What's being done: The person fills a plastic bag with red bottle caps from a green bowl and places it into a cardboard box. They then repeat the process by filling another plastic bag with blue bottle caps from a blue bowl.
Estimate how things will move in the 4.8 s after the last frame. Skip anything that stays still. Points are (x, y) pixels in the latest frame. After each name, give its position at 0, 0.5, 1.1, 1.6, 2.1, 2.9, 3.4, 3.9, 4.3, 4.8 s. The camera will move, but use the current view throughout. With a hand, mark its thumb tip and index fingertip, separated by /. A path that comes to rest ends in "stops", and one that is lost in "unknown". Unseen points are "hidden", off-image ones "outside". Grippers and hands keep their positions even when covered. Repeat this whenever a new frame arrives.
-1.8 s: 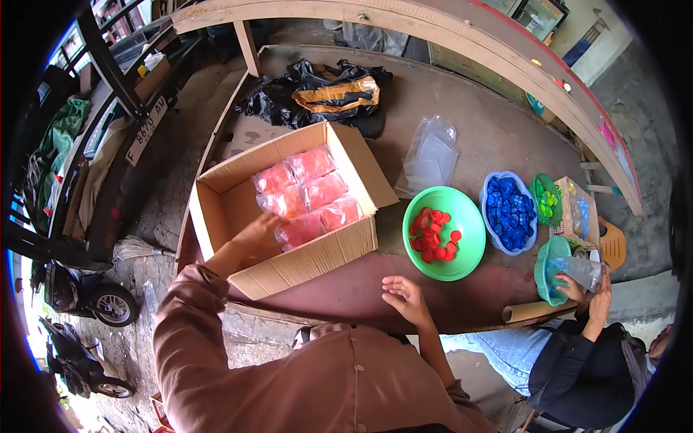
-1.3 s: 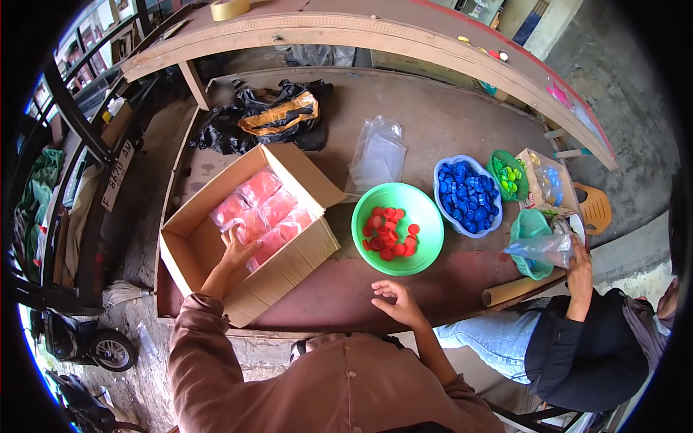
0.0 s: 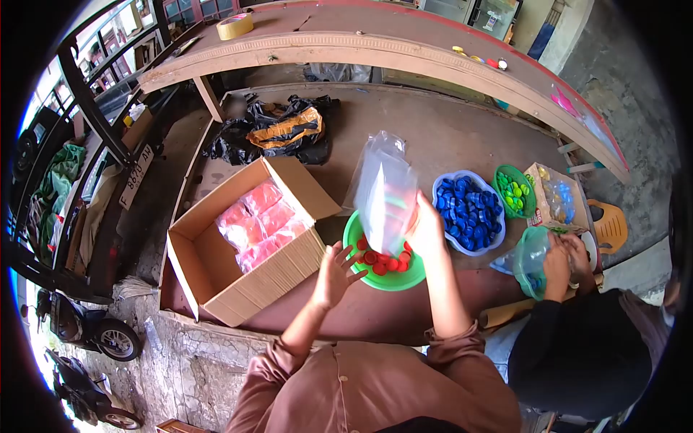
clear plastic bag: (386, 201) (361, 273) (331, 306) (341, 322) (331, 333) (341, 335) (344, 336) (351, 331) (336, 313) (365, 309)
left hand: (332, 246)/(342, 238) (304, 289)/(313, 280) (331, 330)/(324, 330) (345, 328)/(349, 329) (342, 326)/(351, 339) (319, 327)/(336, 325) (332, 325)/(339, 335) (344, 336)/(336, 323) (316, 322)/(310, 315) (348, 326)/(329, 316)
right hand: (419, 189)/(397, 185) (433, 254)/(416, 248) (356, 330)/(363, 303) (371, 312)/(364, 308) (367, 305)/(364, 312) (360, 303)/(356, 320) (366, 307)/(365, 323) (370, 314)/(359, 326) (370, 314)/(380, 296) (358, 323)/(368, 306)

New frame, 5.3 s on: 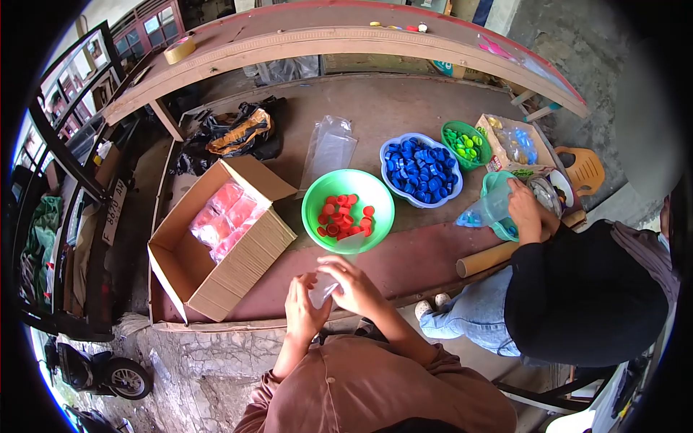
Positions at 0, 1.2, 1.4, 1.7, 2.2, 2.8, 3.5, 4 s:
clear plastic bag: (329, 277) (326, 252) (322, 249) (317, 232) (313, 265) (324, 262) (308, 276) (305, 262)
left hand: (325, 296)/(314, 276) (312, 269)/(308, 254) (308, 265)/(303, 246) (295, 253)/(284, 236) (326, 301)/(314, 233) (333, 283)/(324, 236) (317, 295)/(310, 256) (308, 279)/(293, 239)
right hand: (335, 287)/(321, 269) (347, 269)/(343, 249) (344, 260)/(337, 244) (335, 242)/(328, 226) (333, 255)/(319, 238) (324, 251)/(327, 236) (312, 279)/(311, 268) (359, 220)/(362, 215)

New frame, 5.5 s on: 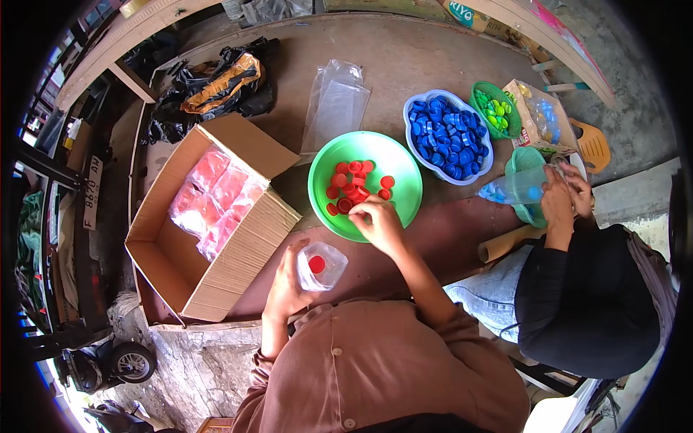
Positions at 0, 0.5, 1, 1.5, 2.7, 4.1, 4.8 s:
clear plastic bag: (322, 266) (311, 263) (329, 256) (298, 269) (329, 262) (317, 254) (319, 258)
red bottle cap: hidden (349, 203) (334, 253) (305, 267) hidden hidden hidden
red bottle cap: hidden hidden hidden (384, 195) (337, 250) hidden hidden
left hand: (324, 285)/(305, 241) (317, 280)/(295, 238) (343, 272)/(321, 230) (312, 285)/(292, 252) (347, 272)/(322, 239) (331, 267)/(306, 234) (329, 271)/(305, 239)
right hand: (353, 221)/(353, 214) (351, 215)/(359, 213) (339, 270)/(344, 259) (381, 201)/(382, 191) (338, 254)/(338, 244) (327, 254)/(321, 229) (354, 185)/(355, 172)

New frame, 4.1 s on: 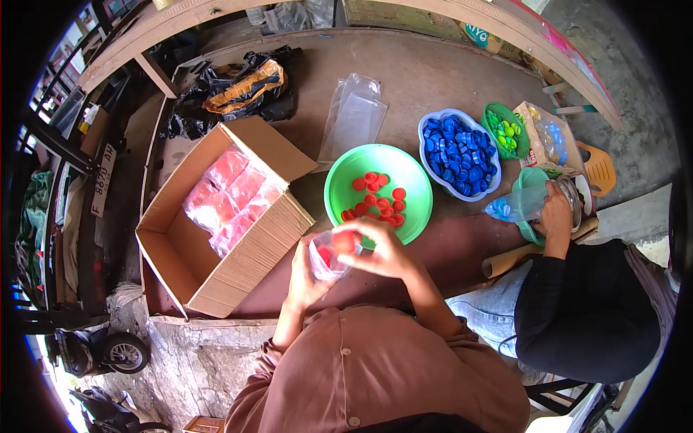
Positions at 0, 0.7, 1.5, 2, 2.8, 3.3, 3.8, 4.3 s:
red bottle cap: hidden (372, 180) (344, 251) hidden hidden hidden hidden hidden
left hand: (342, 270)/(321, 236) (340, 274)/(320, 240) (345, 270)/(323, 237) (342, 278)/(321, 244) (330, 273)/(309, 241) (327, 274)/(305, 243) (333, 276)/(313, 243) (334, 278)/(315, 245)
right hand: (342, 256)/(338, 231) (367, 195)/(369, 182) (341, 259)/(340, 249) (359, 228)/(357, 216) (325, 272)/(317, 239) (351, 217)/(352, 215) (365, 227)/(364, 217) (368, 227)/(362, 212)

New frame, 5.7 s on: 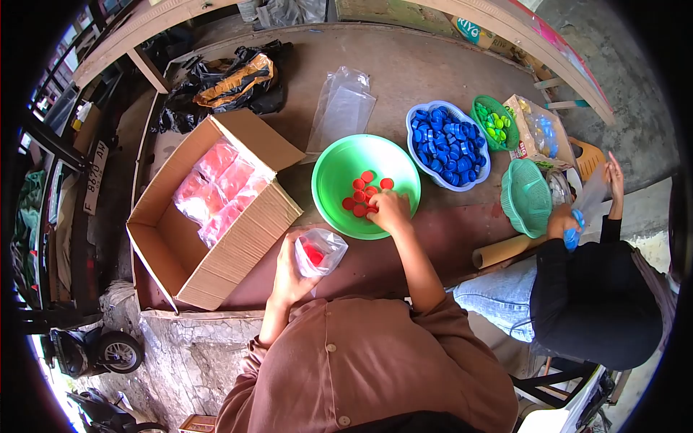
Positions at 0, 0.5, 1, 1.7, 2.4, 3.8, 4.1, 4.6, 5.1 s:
red bottle cap: (372, 209) (340, 220) hidden hidden hidden hidden hidden hidden hidden
red bottle cap: (387, 184) (387, 184) (387, 184) (387, 184) (387, 184) (374, 200) (322, 240) hidden hidden
right hand: (372, 214)/(372, 204) (345, 215)/(347, 210) (387, 200)/(383, 199) (341, 251)/(338, 248) (354, 202)/(352, 193) (365, 206)/(369, 194) (324, 252)/(322, 228) (370, 213)/(372, 202) (329, 253)/(329, 233)

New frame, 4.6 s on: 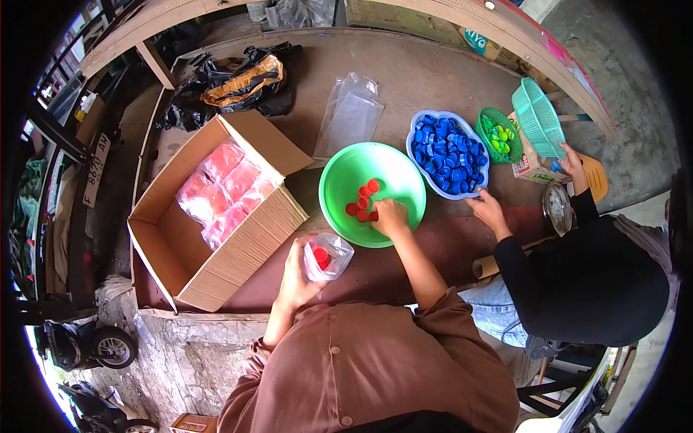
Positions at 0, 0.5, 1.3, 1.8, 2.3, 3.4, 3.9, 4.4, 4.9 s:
red bottle cap: (372, 186) (372, 186) (372, 186) (372, 184) (331, 235) hidden hidden hidden hidden
red bottle cap: hidden hidden hidden hidden hidden (377, 223) (362, 218) hidden hidden
right hand: (374, 220)/(376, 210) (337, 260)/(338, 240) (357, 216)/(355, 210) (378, 189)/(373, 178) (340, 239)/(336, 230) (337, 254)/(336, 250) (356, 218)/(365, 211) (336, 255)/(339, 234) (352, 210)/(353, 205)

